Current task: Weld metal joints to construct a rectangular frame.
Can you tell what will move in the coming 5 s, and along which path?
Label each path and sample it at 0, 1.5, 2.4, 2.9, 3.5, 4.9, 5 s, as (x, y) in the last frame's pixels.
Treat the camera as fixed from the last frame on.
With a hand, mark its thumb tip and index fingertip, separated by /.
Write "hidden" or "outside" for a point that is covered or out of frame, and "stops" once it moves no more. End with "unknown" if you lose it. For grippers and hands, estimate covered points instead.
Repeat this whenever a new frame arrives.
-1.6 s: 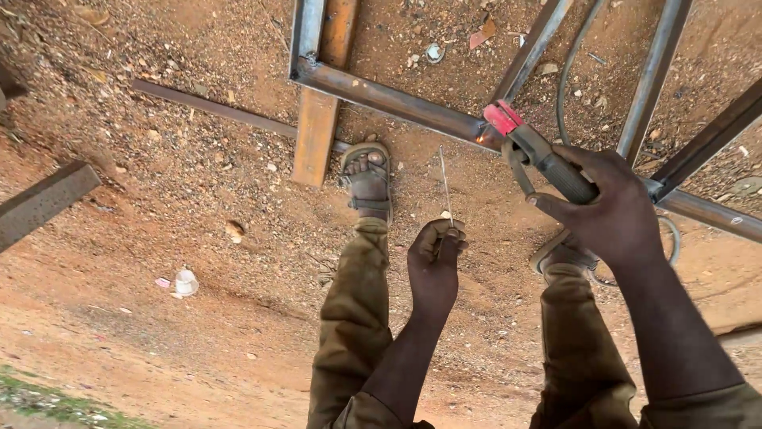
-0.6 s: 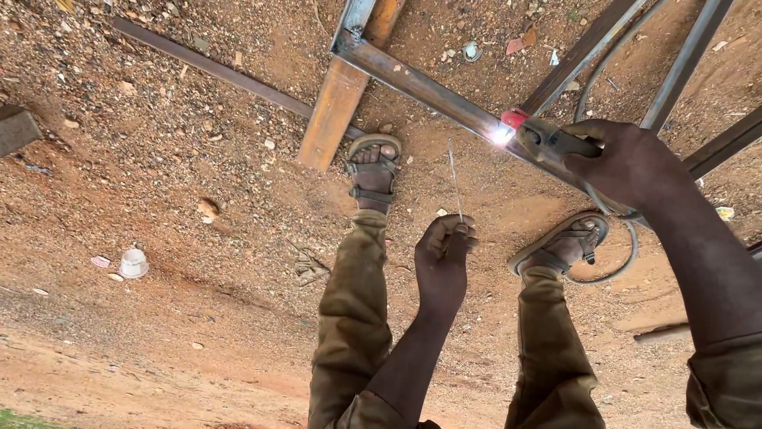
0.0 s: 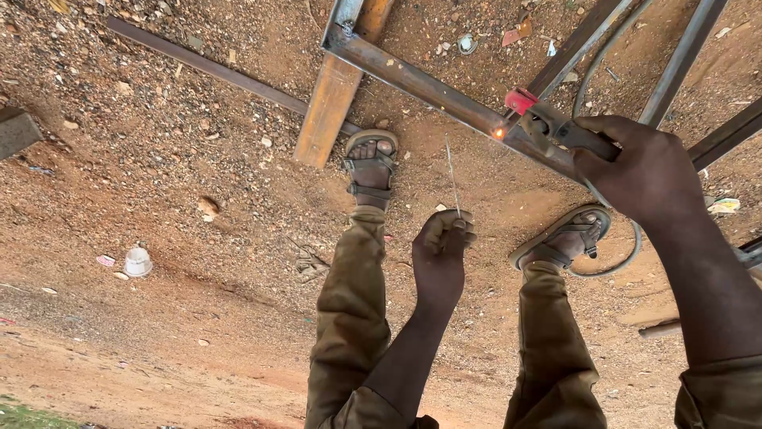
red-tipped electrode holder with cable: (555, 126) (551, 128) (544, 137) (549, 192) (520, 167) (554, 138) (550, 136)
thin bent filler rod: (455, 191) (457, 188) (459, 188) (460, 207) (470, 214) (456, 201) (452, 198)
right hand: (577, 155)/(584, 121) (568, 156)/(578, 126) (554, 160)/(563, 140) (546, 223)/(549, 206) (509, 208)/(524, 186) (579, 163)/(584, 130) (581, 163)/(582, 130)

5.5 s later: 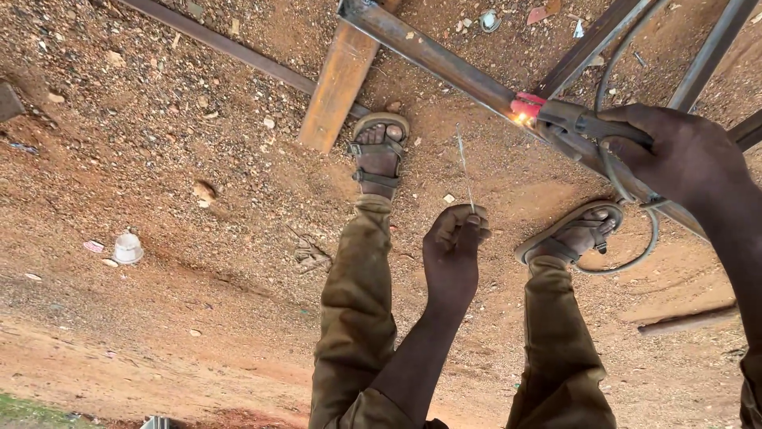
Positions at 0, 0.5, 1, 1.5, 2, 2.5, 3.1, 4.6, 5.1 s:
red-tipped electrode holder with cable: (571, 118) (571, 117) (574, 111) (574, 101) (600, 100) (549, 151) (540, 147) (529, 151) (643, 220)
thin bent filler rod: (468, 186) (473, 188) (475, 187) (473, 186) (478, 190) (480, 199) (495, 206) (486, 203) (478, 194)
left hand: (473, 219)/(483, 214) (478, 220)/(487, 218) (479, 221)/(488, 217) (478, 219)/(487, 215) (474, 220)/(485, 215) (478, 224)/(488, 221) (493, 228)/(503, 224) (484, 228)/(495, 223) (469, 222)/(476, 224)
right hand: (609, 149)/(612, 117) (622, 142)/(620, 113) (628, 125)/(626, 107) (625, 114)/(623, 95) (630, 147)/(624, 127) (544, 198)/(538, 181) (532, 193)/(532, 172) (521, 195)/(526, 176) (614, 258)/(612, 233)

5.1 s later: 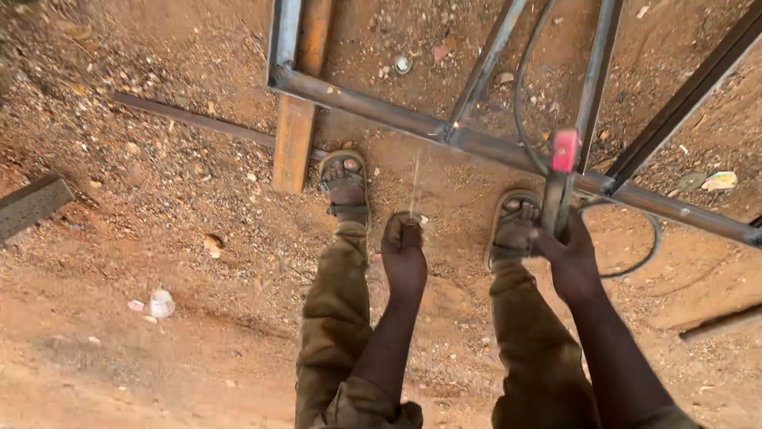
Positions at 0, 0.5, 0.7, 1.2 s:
red-tipped electrode holder with cable: (558, 188) (604, 169) (632, 158) (652, 117)
thin bent filler rod: (413, 197) (311, 21) outside outside
left hand: (412, 223)/(417, 224) (379, 43)/(357, 56) outside outside
right hand: (539, 228)/(540, 206) (584, 224)/(591, 177) (593, 216)/(595, 167) (608, 182)/(631, 123)

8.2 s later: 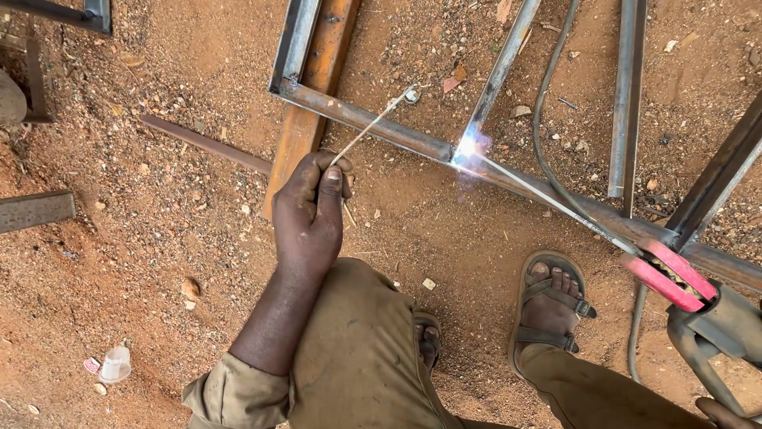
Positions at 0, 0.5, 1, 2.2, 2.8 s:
red-tipped electrode holder with cable: hidden hidden hidden (734, 84) outside
thin bent filler rod: (361, 135) (363, 123) (375, 135) (289, 281) (469, 150)
left hand: (335, 169)/(349, 170) (336, 164)/(349, 163) (362, 187)/(361, 169) (239, 380)/(222, 354) (439, 267)/(415, 227)

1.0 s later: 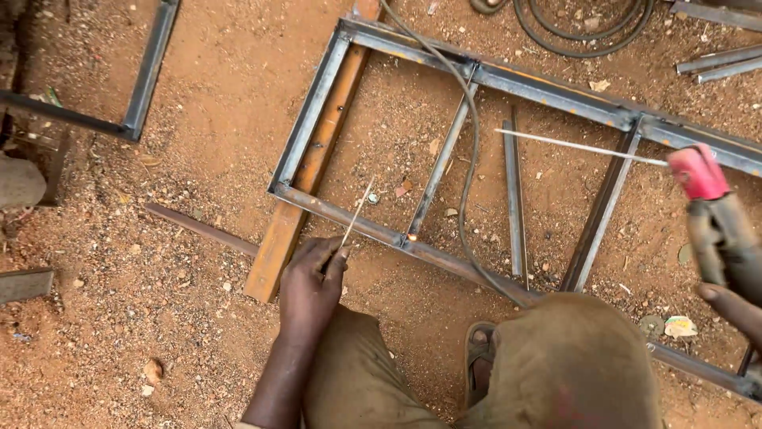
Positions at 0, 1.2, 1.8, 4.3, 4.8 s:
red-tipped electrode holder with cable: hidden (570, 200) (642, 219) hidden hidden
thin bent filler rod: (355, 218) (298, 294) (402, 221) (541, 125) (547, 131)
long white welding electrode: hidden (522, 129) (565, 135) hidden hidden
left hand: (343, 252)/(344, 240) (260, 354)/(253, 336) (386, 281)/(374, 259) (545, 139)/(545, 135) (548, 140)/(550, 135)

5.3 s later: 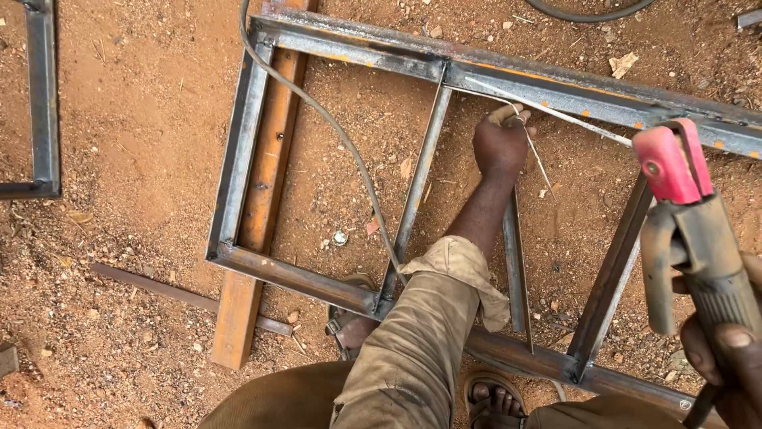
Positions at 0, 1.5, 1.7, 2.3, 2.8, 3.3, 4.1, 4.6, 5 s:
red-tipped electrode holder with cable: hidden (640, 230) (639, 232) (622, 231) (622, 232) (610, 231) (624, 233) (621, 229) (611, 223)
left hand: (515, 120)/(516, 110) (514, 121)/(513, 114) (516, 122)/(516, 113) (517, 119)/(518, 109) (519, 122)/(516, 113) (517, 117)/(517, 108) (511, 123)/(506, 117) (514, 127)/(514, 121) (511, 130)/(511, 125)

